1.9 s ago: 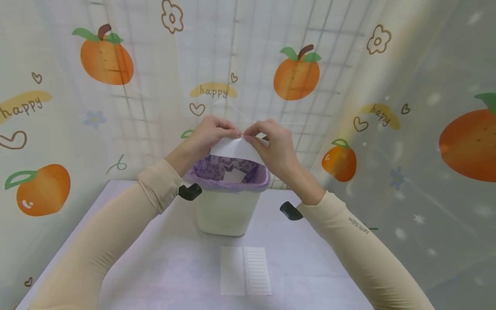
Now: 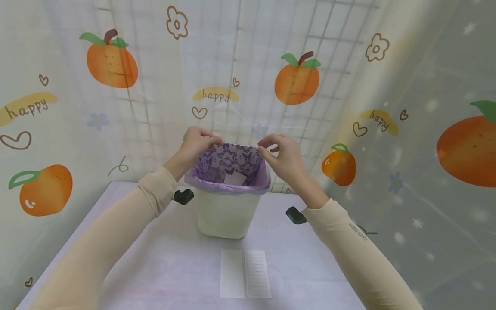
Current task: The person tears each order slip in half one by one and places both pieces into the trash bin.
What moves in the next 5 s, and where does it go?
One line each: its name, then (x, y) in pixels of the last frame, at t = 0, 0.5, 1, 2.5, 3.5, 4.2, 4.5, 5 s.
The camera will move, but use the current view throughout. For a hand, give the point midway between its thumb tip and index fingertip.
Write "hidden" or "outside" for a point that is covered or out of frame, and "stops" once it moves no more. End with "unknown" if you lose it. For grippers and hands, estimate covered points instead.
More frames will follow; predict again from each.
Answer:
left hand: (238, 141) (223, 139) (208, 149) (205, 187) (209, 219) (214, 230) stops
right hand: (275, 147) (290, 155) (301, 167) (293, 209) (276, 230) (264, 241) stops

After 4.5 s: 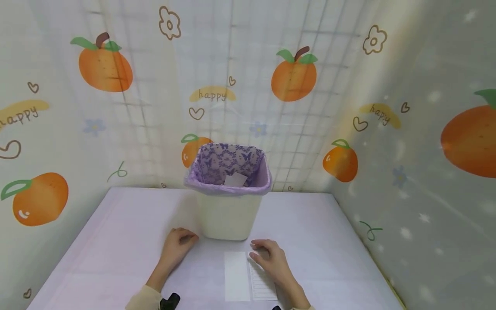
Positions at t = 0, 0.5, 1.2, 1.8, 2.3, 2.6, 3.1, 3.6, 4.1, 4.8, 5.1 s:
white paper order slip: (236, 276) (236, 276) (236, 276) (237, 273) (235, 257) (232, 250) (232, 250) (229, 262) (231, 267) (231, 254) (234, 246)
left hand: (215, 234) (218, 234) (247, 248) (245, 259) (243, 246) (241, 243) (242, 245) (243, 249) (246, 250) (248, 237) (250, 228)
right hand: (267, 244) (265, 245) (267, 245) (267, 247) (255, 251) (258, 244) (256, 242) (250, 248) (248, 250) (249, 237) (252, 229)

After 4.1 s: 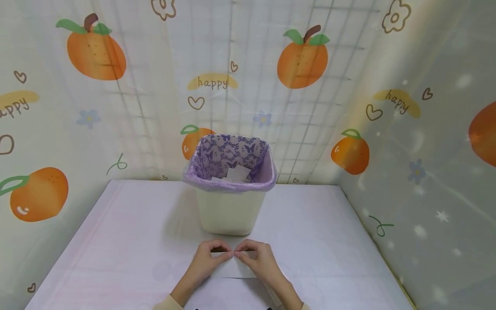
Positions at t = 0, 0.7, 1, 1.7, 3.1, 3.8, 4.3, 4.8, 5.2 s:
white paper order slip: (233, 265) (233, 253) (237, 245) (241, 226) (240, 156) (243, 139) (256, 131) (257, 133) (251, 157)
left hand: (249, 247) (251, 235) (254, 227) (259, 212) (259, 141) (260, 123) (259, 136) (248, 137) (240, 135)
right hand: (251, 248) (252, 236) (255, 228) (262, 211) (263, 142) (266, 123) (271, 116) (272, 114) (268, 129)

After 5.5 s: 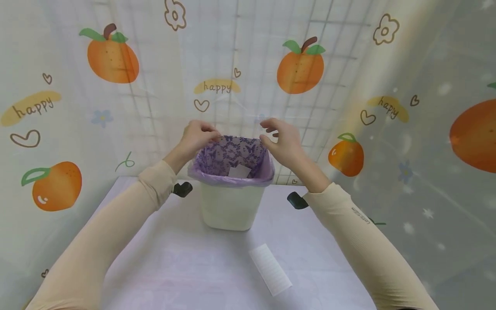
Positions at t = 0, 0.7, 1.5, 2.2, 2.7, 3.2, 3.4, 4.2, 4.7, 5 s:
white lined order slip: (270, 270) (270, 270) (270, 270) (270, 270) (270, 270) (270, 270) (270, 270) (269, 269) (264, 266) (255, 260)
left hand: (236, 135) (225, 134) (210, 152) (204, 174) (207, 188) (209, 203) (210, 208) (216, 216) (230, 225) (240, 232)
right hand: (276, 131) (301, 143) (303, 169) (302, 195) (298, 215) (288, 233) (287, 239) (279, 249) (275, 251) (270, 253)

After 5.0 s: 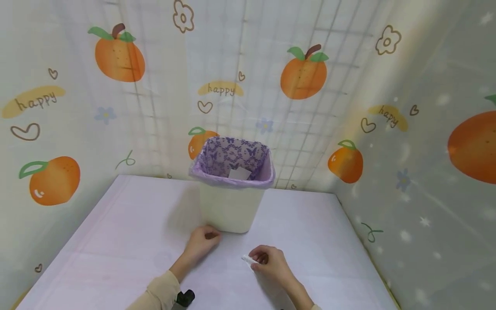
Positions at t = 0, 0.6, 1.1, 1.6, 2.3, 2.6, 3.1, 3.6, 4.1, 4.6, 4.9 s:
white lined order slip: (253, 262) (242, 259) (235, 254) (232, 258) (230, 261) (227, 262) (228, 271) (230, 266) (234, 246) (240, 227) (245, 212)
left hand: (239, 234) (254, 248) (252, 243) (246, 244) (238, 240) (240, 243) (245, 252) (248, 247) (253, 229) (259, 209) (264, 195)
right hand: (267, 256) (257, 252) (251, 246) (245, 249) (253, 249) (249, 251) (248, 253) (250, 248) (254, 231) (261, 210) (267, 198)

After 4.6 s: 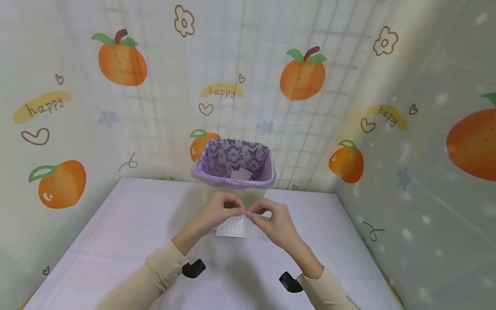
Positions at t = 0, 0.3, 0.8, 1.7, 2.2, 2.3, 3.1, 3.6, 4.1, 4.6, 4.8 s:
white lined order slip: (242, 226) (246, 211) (248, 188) (251, 156) (250, 143) (250, 143) (264, 137) (259, 140) hidden hidden hidden
left hand: (260, 209) (265, 195) (267, 172) (268, 142) (269, 130) (267, 131) (261, 143) (254, 142) (243, 139) (241, 135) (237, 135)
right hand: (262, 210) (268, 197) (270, 175) (273, 143) (273, 130) (272, 130) (274, 121) (274, 128) (273, 133) (287, 134) (297, 136)

